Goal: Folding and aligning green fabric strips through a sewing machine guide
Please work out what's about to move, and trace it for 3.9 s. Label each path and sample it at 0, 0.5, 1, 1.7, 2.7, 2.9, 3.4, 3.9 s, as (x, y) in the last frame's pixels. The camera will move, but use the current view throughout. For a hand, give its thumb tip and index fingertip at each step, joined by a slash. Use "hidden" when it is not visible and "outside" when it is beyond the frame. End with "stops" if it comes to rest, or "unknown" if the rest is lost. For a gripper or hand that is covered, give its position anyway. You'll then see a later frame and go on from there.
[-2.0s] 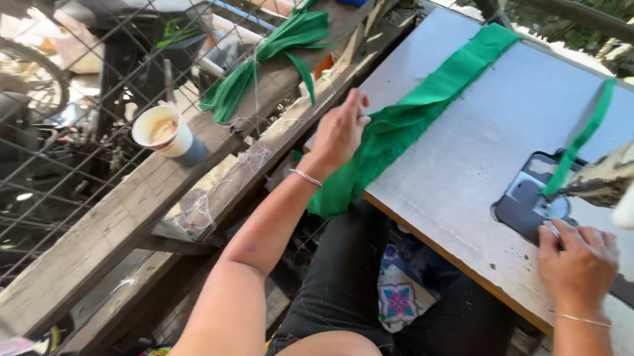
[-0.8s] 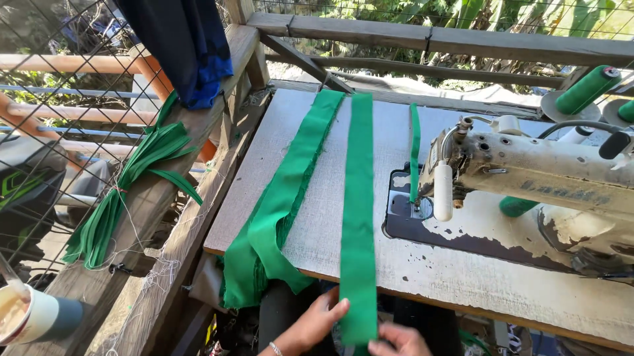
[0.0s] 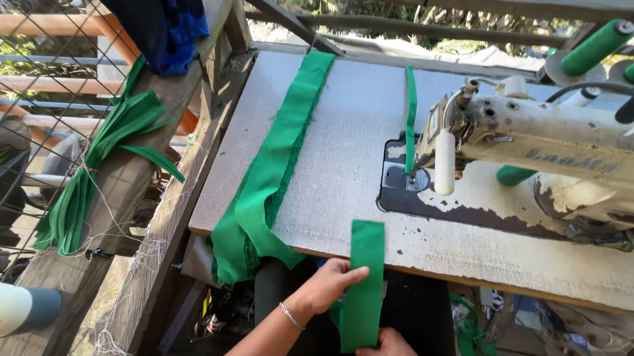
green fabric strip: (364, 292) (367, 314) (393, 307) (395, 307) (388, 281) (389, 285) (399, 275) (405, 281)
left hand: (368, 271)/(369, 282) (372, 334)/(372, 312) (386, 317)/(388, 313) (393, 296)/(386, 294) (386, 284)/(382, 286) (392, 285)/(386, 284) (402, 288)/(395, 286) (404, 286)/(398, 286)
right hand: (356, 351)/(350, 339) (371, 309)/(372, 304) (398, 306)/(399, 301) (404, 324)/(402, 290) (392, 285)/(397, 266) (395, 280)/(386, 265) (411, 269)/(407, 271) (418, 281)/(421, 278)

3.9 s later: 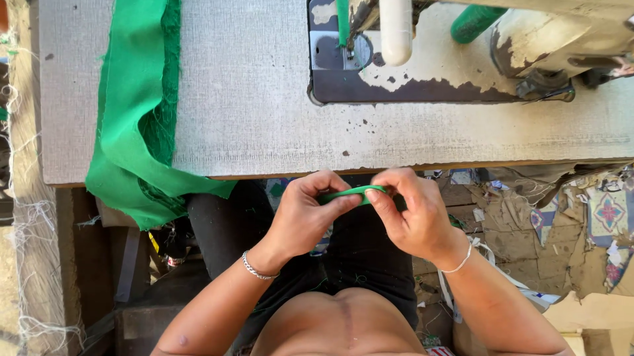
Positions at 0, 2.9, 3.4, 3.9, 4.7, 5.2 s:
green fabric strip: (357, 193) hidden hidden (386, 241) (364, 206) (357, 201)
right hand: (372, 190)/(375, 186) (404, 241)/(412, 241) (434, 239)/(435, 233) (437, 229)/(424, 226) (393, 201)/(389, 192) (388, 192)/(385, 185)

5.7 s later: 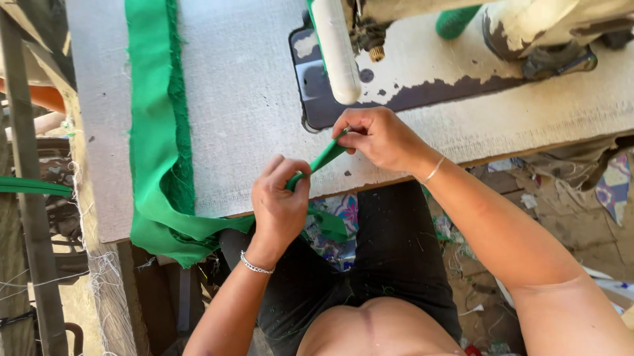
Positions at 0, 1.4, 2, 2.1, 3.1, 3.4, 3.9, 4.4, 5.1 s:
green fabric strip: (315, 170) (327, 187) (338, 180) (341, 178) (350, 163) (350, 177) (360, 225) (367, 235) (366, 229)
left hand: (307, 176)/(310, 176) (330, 165)/(332, 152) (339, 159)/(337, 123) (342, 155)/(338, 118) (334, 132)/(332, 113) (344, 215)/(335, 216) (360, 257)/(344, 266) (356, 259)/(353, 268) (353, 247)/(361, 255)
right hand: (340, 140)/(335, 139) (347, 127)/(344, 118) (353, 136)/(357, 130) (353, 132)/(362, 128) (380, 181)/(386, 191) (356, 220)/(367, 214) (383, 231)/(365, 251) (366, 251)/(359, 250) (387, 238)/(367, 242)

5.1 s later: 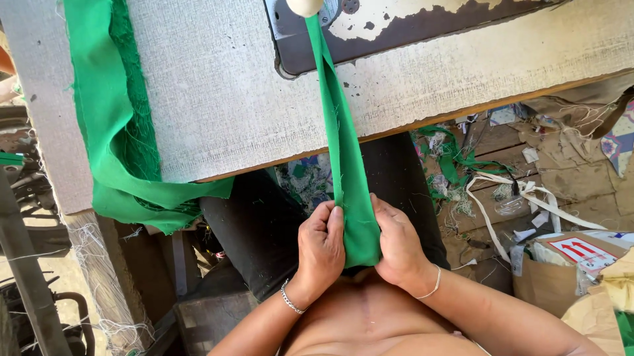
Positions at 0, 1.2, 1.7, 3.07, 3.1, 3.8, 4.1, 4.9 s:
green fabric strip: (352, 188) (333, 178) (330, 180) (336, 153) (336, 155) (336, 146) (340, 145) (341, 141)
left hand: (337, 208)/(346, 215) (329, 222)/(325, 232) (332, 228)/(330, 223) (330, 144)/(323, 134) (329, 141)/(322, 132) (326, 126)/(331, 95) (337, 148)/(341, 134) (334, 141)/(335, 143)
right hand: (374, 196)/(353, 202) (344, 220)/(346, 231) (339, 224)/(347, 242) (354, 235)/(355, 231) (356, 235)/(355, 231) (361, 232)/(354, 230) (361, 232)/(353, 228) (369, 230)/(362, 227)

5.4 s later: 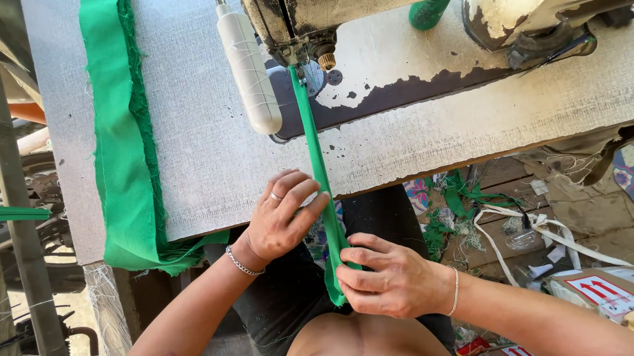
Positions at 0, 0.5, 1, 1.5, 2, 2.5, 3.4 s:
left hand: (316, 206)/(324, 199) (324, 203)/(325, 203) (311, 136)/(313, 111) (319, 115)/(309, 107) (306, 119)/(303, 126) (325, 220)/(334, 192) (330, 226)/(329, 227)

